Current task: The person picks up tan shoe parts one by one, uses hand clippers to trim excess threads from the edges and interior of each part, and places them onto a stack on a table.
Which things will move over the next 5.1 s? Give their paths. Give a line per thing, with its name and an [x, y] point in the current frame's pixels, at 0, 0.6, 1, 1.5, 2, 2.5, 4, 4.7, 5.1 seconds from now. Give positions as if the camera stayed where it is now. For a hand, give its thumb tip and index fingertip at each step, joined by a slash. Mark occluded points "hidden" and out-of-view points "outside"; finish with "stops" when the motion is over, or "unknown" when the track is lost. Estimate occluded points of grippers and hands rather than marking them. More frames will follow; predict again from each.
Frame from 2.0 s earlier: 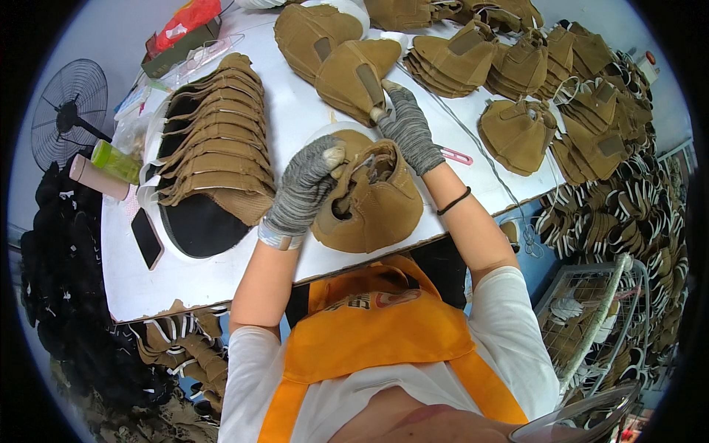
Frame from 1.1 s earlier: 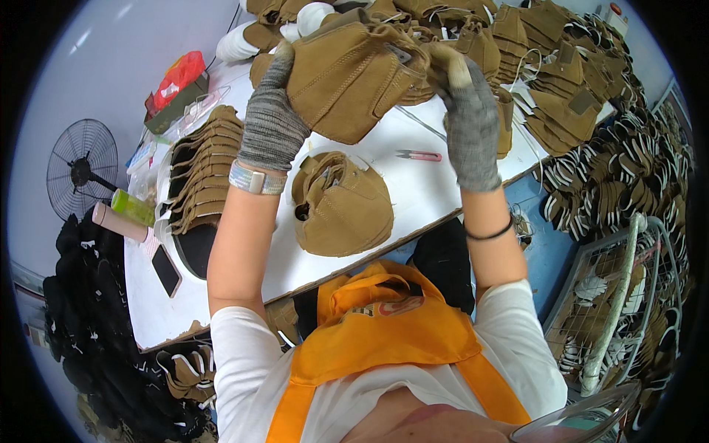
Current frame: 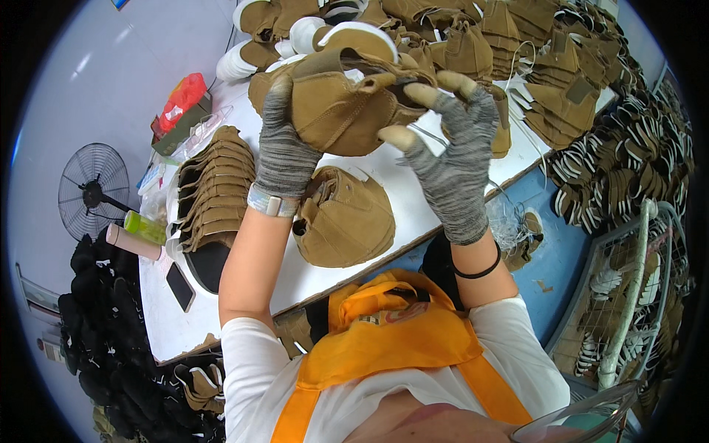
tan shoe upper with white toe edge: [348, 102] [365, 60] [317, 130] [322, 134] [302, 139] [304, 131] [308, 139] [323, 138] [307, 111]
pink thread clippers: hidden hidden [408, 162] [405, 161] [356, 155] [305, 152] hidden hidden [328, 59]
left hand: [278, 81]/[321, 68] [331, 99]/[340, 132] [293, 118]/[304, 123] [277, 144]/[290, 148] [287, 153]/[299, 158] [287, 154]/[296, 157] [294, 156]/[304, 156] [309, 157]/[324, 160] [307, 163]/[319, 158]
right hand: [402, 121]/[419, 98] [364, 116]/[358, 105] [394, 140]/[396, 128] [396, 148]/[395, 145] [307, 124]/[310, 132] [312, 156]/[310, 144] [324, 139]/[322, 134] [317, 105]/[332, 103] [314, 68]/[321, 65]

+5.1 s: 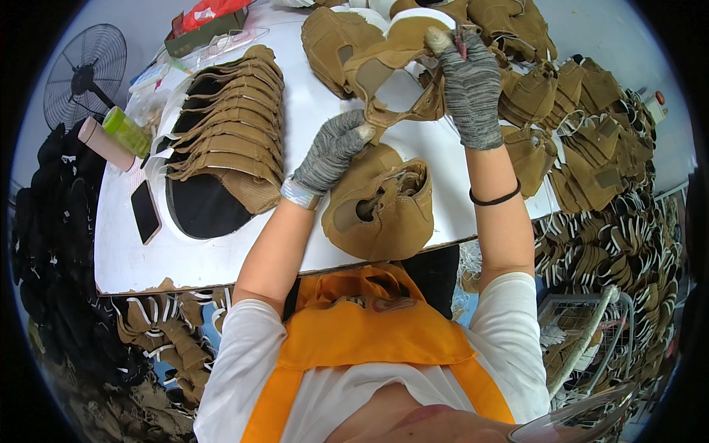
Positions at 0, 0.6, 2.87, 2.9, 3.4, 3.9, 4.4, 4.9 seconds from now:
tan shoe upper with white toe edge: [399, 75] [448, 95] [504, 201] [506, 202] [503, 178] [511, 158] [506, 137] [413, 186]
pink thread clippers: [461, 42] [542, 80] hidden hidden hidden hidden hidden [463, 123]
left hand: [372, 130]/[381, 129] [362, 114]/[397, 110] [528, 131]/[523, 145] [533, 136]/[528, 150] [493, 77]/[496, 89] [496, 79]/[504, 75] [560, 22]/[547, 42] [365, 176]/[382, 191]
right hand: [434, 39]/[436, 39] [495, 58]/[496, 45] [571, 170]/[572, 168] [574, 176]/[575, 173] [561, 252]/[561, 243] [556, 249]/[570, 236] [548, 126]/[562, 93] [449, 124]/[417, 103]

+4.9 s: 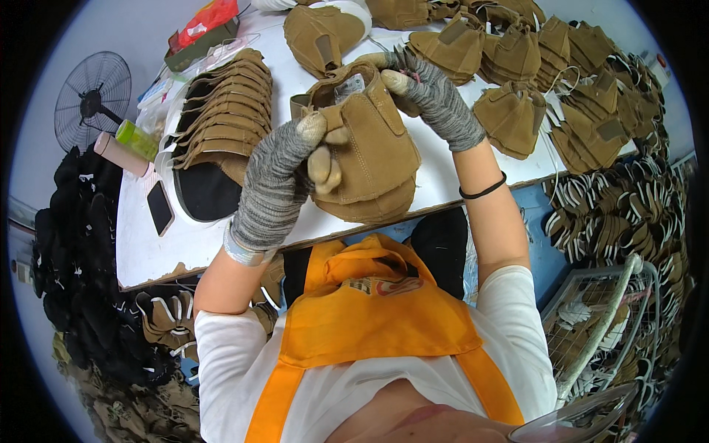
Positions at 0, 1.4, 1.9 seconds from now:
tan shoe upper with white toe edge: [363, 135] [329, 143] [326, 141]
pink thread clippers: [408, 73] [368, 79] hidden
stack of nested tan shoe uppers: [368, 206] [327, 151] [326, 148]
left hand: [306, 127]/[332, 142] [334, 169]/[307, 110] [334, 179]/[309, 120]
right hand: [389, 74]/[364, 66] [362, 83]/[345, 92] [343, 74]/[351, 60]

